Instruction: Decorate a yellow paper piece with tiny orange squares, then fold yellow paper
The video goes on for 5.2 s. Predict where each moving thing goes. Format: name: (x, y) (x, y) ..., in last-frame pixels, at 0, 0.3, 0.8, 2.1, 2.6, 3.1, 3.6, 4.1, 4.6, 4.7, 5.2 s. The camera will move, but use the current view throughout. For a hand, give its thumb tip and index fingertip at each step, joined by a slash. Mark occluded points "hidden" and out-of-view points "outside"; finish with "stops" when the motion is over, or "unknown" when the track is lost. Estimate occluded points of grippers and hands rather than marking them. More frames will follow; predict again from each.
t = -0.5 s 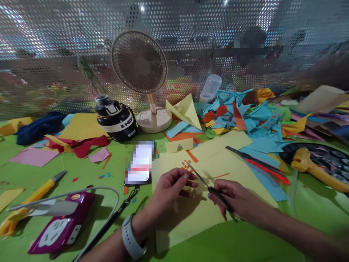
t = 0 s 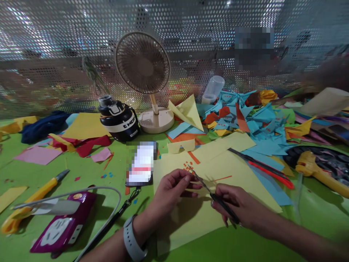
thin orange paper strip: (194, 183) (194, 183) (194, 185) (193, 176) (191, 175) (192, 176) (193, 178) (193, 177) (193, 177) (193, 177) (193, 174)
right hand: (208, 205)/(218, 208) (207, 209)/(219, 208) (206, 211)/(219, 208) (208, 206)/(219, 205) (207, 202)/(221, 205) (208, 207)/(219, 208) (208, 211)/(220, 208) (209, 215)/(220, 210) (208, 209)/(220, 208) (208, 207)/(220, 208) (208, 200)/(221, 203)

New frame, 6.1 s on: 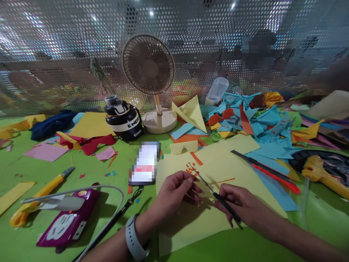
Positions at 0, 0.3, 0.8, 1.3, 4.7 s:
black-handled scissors: (215, 195) (216, 195) (217, 199) (216, 198) (205, 141)
right hand: (211, 203)/(225, 207) (211, 206)/(224, 207) (211, 209)/(225, 211) (211, 213)/(225, 210) (222, 172)/(223, 174)

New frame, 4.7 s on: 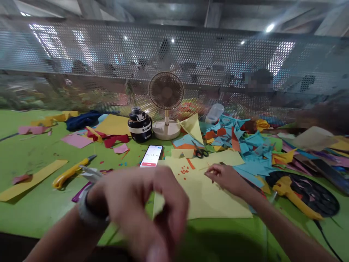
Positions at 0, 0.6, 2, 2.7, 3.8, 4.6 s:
small folded yellow paper piece: (182, 154) (182, 151) (194, 165) (195, 183) (188, 179) (193, 179)
yellow hot glue gun: (292, 195) (293, 196) (267, 158) (211, 162) (222, 188) (281, 175)
right hand: (206, 172)/(207, 176) (294, 200)/(295, 193) (248, 162)/(260, 173) (199, 177)/(203, 173) (206, 190)/(205, 193) (262, 173)/(254, 180)

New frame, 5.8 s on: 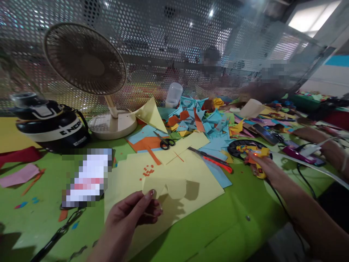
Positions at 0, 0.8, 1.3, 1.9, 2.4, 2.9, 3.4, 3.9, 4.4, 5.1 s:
small folded yellow paper piece: (165, 188) (163, 185) (153, 185) (153, 185) (153, 185) (155, 186) (156, 186) (156, 186) (156, 186) (156, 176)
yellow hot glue gun: (257, 155) (251, 150) (189, 177) (189, 178) (188, 179) (187, 181) (187, 181) (186, 181) (186, 181) (235, 155)
left hand: (159, 193)/(158, 198) (156, 191)/(157, 196) (150, 186)/(155, 192) (152, 187)/(159, 192) (153, 187)/(158, 194) (154, 189)/(159, 195) (154, 190)/(160, 195) (155, 188)/(160, 195) (155, 190)/(160, 195) (150, 185)/(153, 189)
right hand: (247, 152)/(246, 158) (245, 152)/(239, 160) (175, 192)/(178, 194) (175, 196)/(180, 197) (174, 197)/(175, 188) (174, 194)/(175, 189) (174, 195)/(172, 185) (173, 194)/(172, 189) (173, 195)/(172, 188) (226, 162)/(229, 160)

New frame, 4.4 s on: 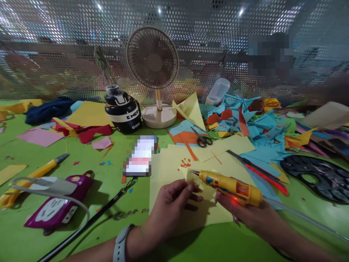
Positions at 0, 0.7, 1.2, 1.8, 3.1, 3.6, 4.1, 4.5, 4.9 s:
small folded yellow paper piece: (198, 182) (199, 173) (196, 168) (196, 168) (176, 150) (177, 154) stops
yellow hot glue gun: (230, 187) (304, 177) (318, 182) (308, 180) (309, 179) (303, 179) hidden hidden hidden
left hand: (198, 185)/(201, 192) (195, 180)/(195, 184) (192, 180)/(189, 179) (191, 181)/(186, 179) (167, 156)/(170, 159) (169, 161)/(168, 163) (170, 163)/(169, 163) stops
right hand: (215, 197)/(210, 189) (286, 181)/(288, 179) (320, 192)/(321, 187) (305, 176)/(308, 167) (296, 172)/(310, 166) (284, 172)/(293, 165) (281, 171)/(288, 166) (281, 172)/(288, 164) (281, 177)/(282, 168)

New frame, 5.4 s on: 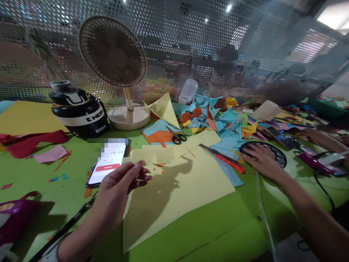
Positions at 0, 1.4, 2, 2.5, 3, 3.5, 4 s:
small folded yellow paper piece: (152, 156) (154, 158) (154, 158) (154, 158) (155, 158) (155, 158) (144, 152)
yellow hot glue gun: hidden (257, 161) (263, 165) stops
left hand: (143, 165)/(144, 166) (146, 167)/(147, 169) (145, 166)/(147, 170) (145, 167)/(147, 169) (145, 168)/(148, 169) (145, 167)/(148, 170) (134, 160)/(137, 162)

